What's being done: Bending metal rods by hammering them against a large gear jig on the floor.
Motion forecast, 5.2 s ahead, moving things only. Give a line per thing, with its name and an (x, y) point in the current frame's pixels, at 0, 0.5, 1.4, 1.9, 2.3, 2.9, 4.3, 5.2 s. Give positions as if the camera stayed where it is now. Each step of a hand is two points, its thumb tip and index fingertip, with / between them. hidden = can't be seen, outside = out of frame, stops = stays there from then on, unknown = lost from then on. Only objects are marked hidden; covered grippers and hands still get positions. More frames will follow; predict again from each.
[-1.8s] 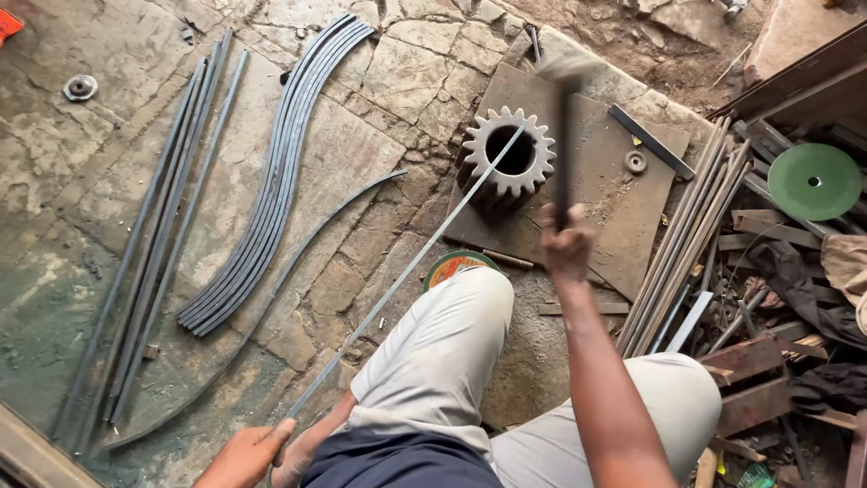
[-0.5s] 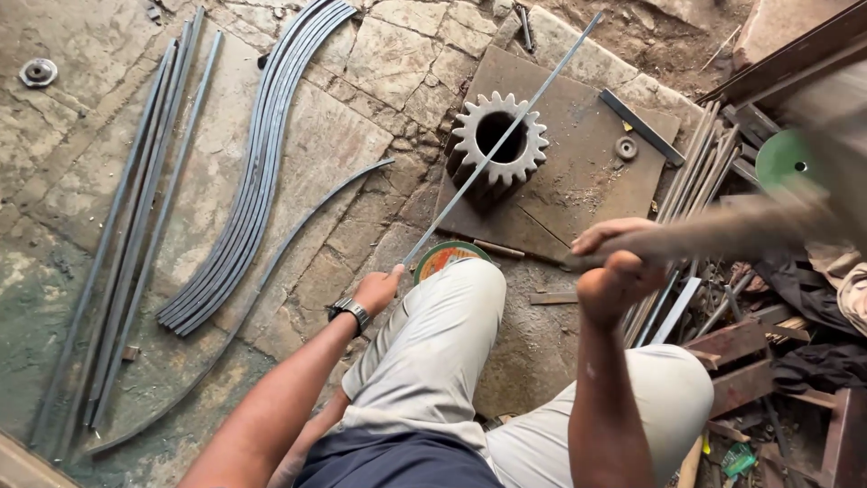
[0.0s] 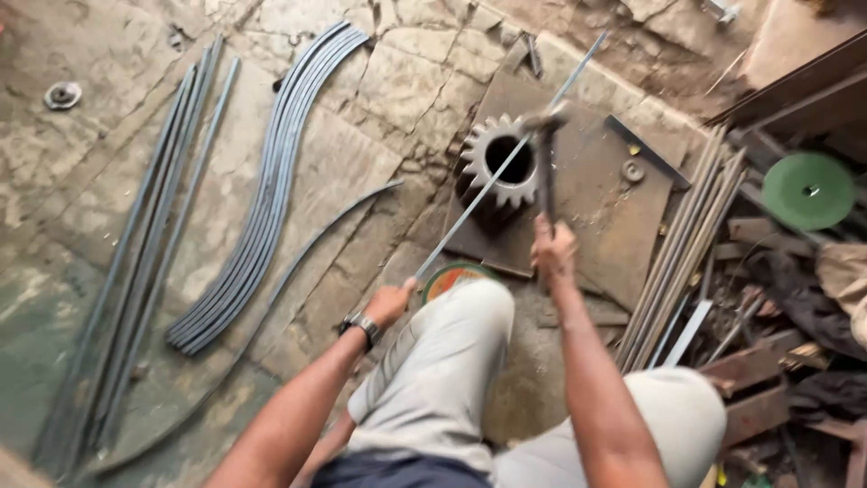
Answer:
hammer with wooden handle: (547, 183) (598, 146) (546, 173) (623, 145) (607, 133) (530, 161) (528, 171) (643, 186)
thin metal rod: (461, 220) (457, 218) (435, 239) (434, 233) (427, 245) (417, 250) (401, 258) (479, 195)
left hand: (412, 275)/(402, 297) (400, 285)/(390, 311) (381, 307)/(373, 329) (362, 334)/(353, 369) (352, 351)/(344, 386) (341, 367)/(329, 411) (280, 412)/(251, 470) (449, 236)/(440, 259)
right hand: (542, 214)/(542, 237) (572, 195)/(561, 210) (546, 210)/(540, 231) (587, 186)/(576, 190) (585, 199)/(575, 212) (528, 200)/(533, 219) (529, 209)/(545, 215) (596, 233)/(594, 233)

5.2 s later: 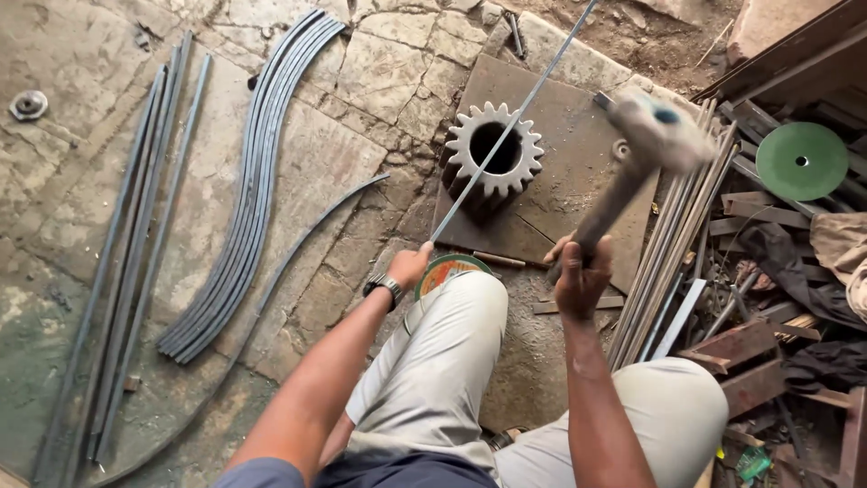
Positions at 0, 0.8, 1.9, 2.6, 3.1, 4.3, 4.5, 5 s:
hammer with wooden handle: (619, 194) (518, 189) (617, 127) (587, 148) (533, 181) (503, 178) stops
thin metal rod: (459, 201) (444, 220) (425, 244) (415, 258) (408, 272) (278, 288) (278, 270) (279, 276)
left hand: (430, 244)/(423, 267) (385, 309)/(378, 334) (336, 380)/(326, 430) (320, 421)/(307, 471) (292, 474)/outside (207, 451)/(193, 471) (214, 416)/(204, 420) (225, 409)/(215, 405)
right hand: (574, 243)/(573, 242) (510, 207)/(524, 224) (587, 181)/(566, 188) (568, 186)/(558, 203) (525, 201)/(531, 216) (443, 128)/(430, 123) (414, 124)/(404, 122) (398, 128)/(391, 122)

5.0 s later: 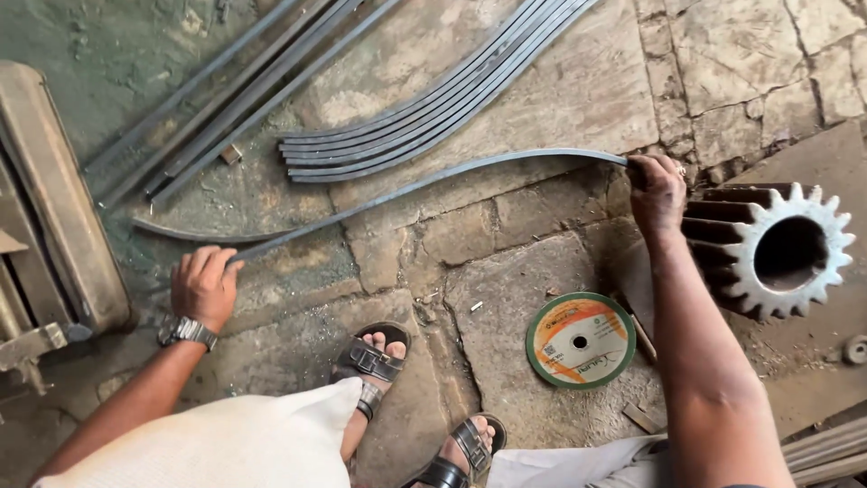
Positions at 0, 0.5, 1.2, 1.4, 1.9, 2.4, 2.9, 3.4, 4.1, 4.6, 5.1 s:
left hand: (238, 265)/(233, 254) (254, 258)/(243, 242) (380, 208)/(378, 202) (376, 205)/(375, 204) (388, 204)/(387, 199) (385, 205)/(387, 196) (373, 206)/(374, 206) (370, 204)/(372, 208) (381, 215)/(383, 204) stops
right hand: (630, 167)/(631, 157) (622, 169)/(624, 162) (574, 151)/(568, 145) (571, 151)/(567, 145) (531, 143)/(521, 146) (529, 147)/(517, 150) (525, 151)/(523, 148) (537, 152)/(529, 152) (540, 150)/(533, 154) (556, 171)/(547, 138) (668, 416)/(685, 431)

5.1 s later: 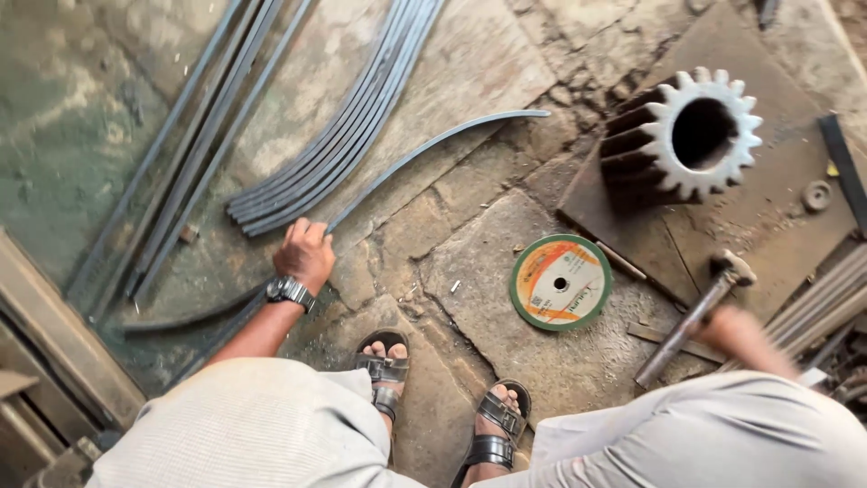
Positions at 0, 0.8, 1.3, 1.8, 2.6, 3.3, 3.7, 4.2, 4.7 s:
hammer with wooden handle: (696, 316) (685, 273) (616, 313) (833, 383) (668, 289) (666, 223) stops
thin metal rod: (339, 217) (403, 200) (484, 189) (521, 218) (504, 204) (316, 206) (311, 206) (299, 216) (306, 213)
left hand: (330, 239)/(326, 232) (367, 222)/(357, 224) (469, 193)/(451, 211) (519, 218)/(496, 231) (503, 202)/(487, 213) (297, 202)/(288, 226) (296, 219)/(292, 229) (295, 229)/(292, 222) (293, 230)/(291, 228)
right hand: (684, 330)/(708, 339) (613, 429)/(624, 420) (614, 444)/(633, 434) (706, 427)/(756, 416) (621, 340)/(656, 322) (648, 177)/(658, 127) (521, 103)/(521, 89) (516, 106)/(515, 99) (497, 112)/(493, 103)

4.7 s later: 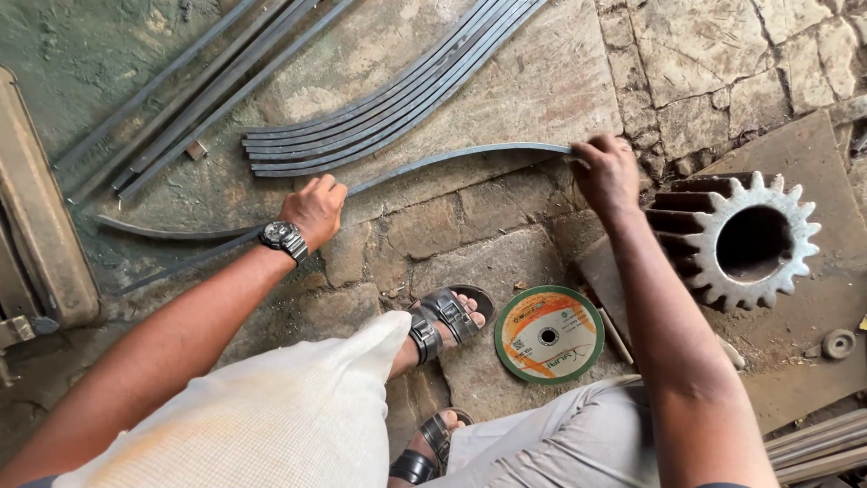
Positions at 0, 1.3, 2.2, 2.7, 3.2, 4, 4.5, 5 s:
thin metal rod: (355, 190) (366, 189) (393, 184) (391, 183) (387, 185) (377, 187) (374, 189) (364, 195)
left hand: (337, 201)/(336, 198) (325, 213)/(325, 211) (410, 176)/(413, 175) (405, 177)/(408, 176) (407, 176)/(408, 176) (344, 209)/(338, 204) stops
right hand: (573, 158)/(573, 148) (533, 149)/(530, 146) (538, 154)/(534, 153) (537, 154)/(533, 153) (536, 154)/(533, 155) (531, 148)/(533, 148) (539, 171)/(540, 133) (710, 384)/(721, 395)

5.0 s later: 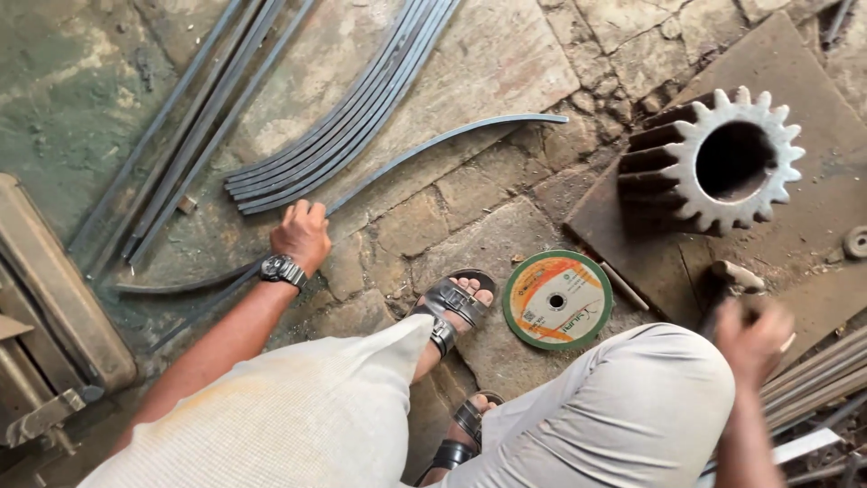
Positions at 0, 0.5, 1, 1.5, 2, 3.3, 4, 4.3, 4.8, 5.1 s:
hammer with wooden handle: (725, 301) (730, 354) (728, 369) outside (770, 349) (739, 275) stops
thin metal rod: (341, 202) (378, 228) (563, 223) (564, 227) (557, 224) (344, 200) (345, 196) (345, 195) (352, 191) (357, 199)
left hand: (326, 222)/(320, 218) (353, 251)/(345, 237) (577, 220)/(554, 225) (579, 226)/(564, 230) (577, 238)/(562, 222) (325, 221)/(323, 213) (325, 217)/(321, 214) (324, 217)/(321, 214) (341, 205)/(338, 201) (402, 165)/(407, 159)
right hand: (729, 308)/(742, 317) (673, 366)/(681, 366) (665, 355)/(664, 355) outside (703, 353)/(735, 338) (557, 117)/(559, 109) (559, 116)/(557, 110) (519, 112)/(515, 112) (522, 116)/(518, 111) (527, 122)/(514, 117)

